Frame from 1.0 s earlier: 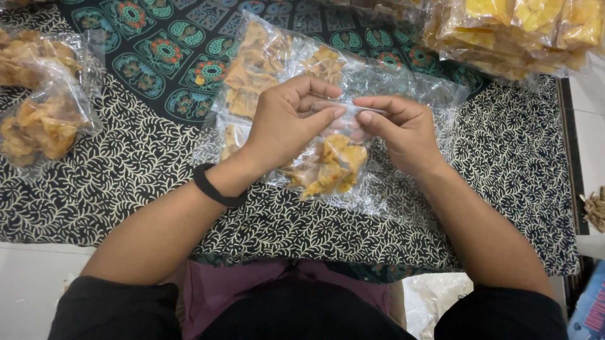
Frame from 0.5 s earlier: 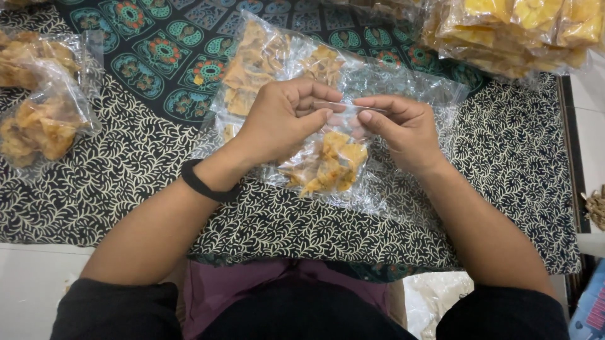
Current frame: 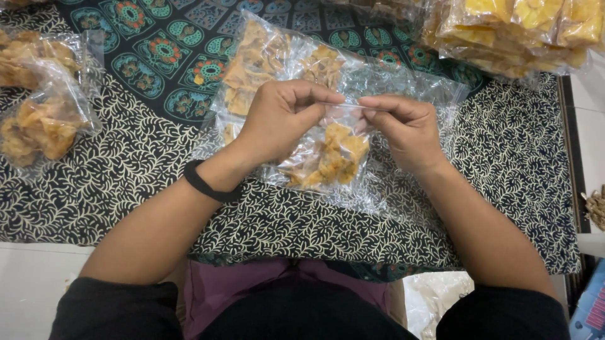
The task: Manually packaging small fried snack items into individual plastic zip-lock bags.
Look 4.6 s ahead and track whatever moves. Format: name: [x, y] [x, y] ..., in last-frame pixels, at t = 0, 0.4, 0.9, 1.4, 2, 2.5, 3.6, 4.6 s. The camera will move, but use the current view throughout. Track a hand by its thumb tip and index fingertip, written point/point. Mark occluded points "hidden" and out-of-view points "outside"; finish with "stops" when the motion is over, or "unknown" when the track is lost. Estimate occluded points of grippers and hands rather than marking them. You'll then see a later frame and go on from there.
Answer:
small clear bag of fried chips: [341, 147] [345, 142] [344, 141] [343, 140] [348, 138] [350, 135] [350, 123] [385, 63]
left hand: [322, 107]/[341, 96] [319, 109]/[343, 89] [327, 108]/[342, 93] [331, 112]/[339, 92] [340, 117]/[353, 104] [344, 124]/[351, 100] [350, 115]/[353, 104] [369, 133]/[384, 106]
right hand: [365, 113]/[363, 99] [368, 109]/[366, 100] [368, 107]/[364, 100] [369, 109]/[364, 102] [362, 114]/[367, 89] [371, 113]/[378, 103] [379, 126]/[376, 111] [401, 91]/[400, 98]

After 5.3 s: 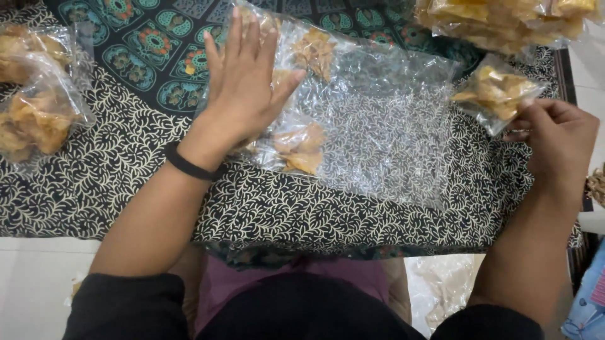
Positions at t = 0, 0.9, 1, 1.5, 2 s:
small clear bag of fried chips: [496, 93] [419, 126] [409, 125] [355, 90] [332, 102]
left hand: [305, 70]/[276, 28] [307, 76]/[280, 35] [311, 81]/[285, 38] [314, 88]/[289, 41] [343, 123]/[320, 66]
right hand: [522, 102]/[520, 107] [451, 125]/[447, 132] [443, 121]/[439, 129] [387, 96]/[385, 102] [391, 95]/[364, 106]

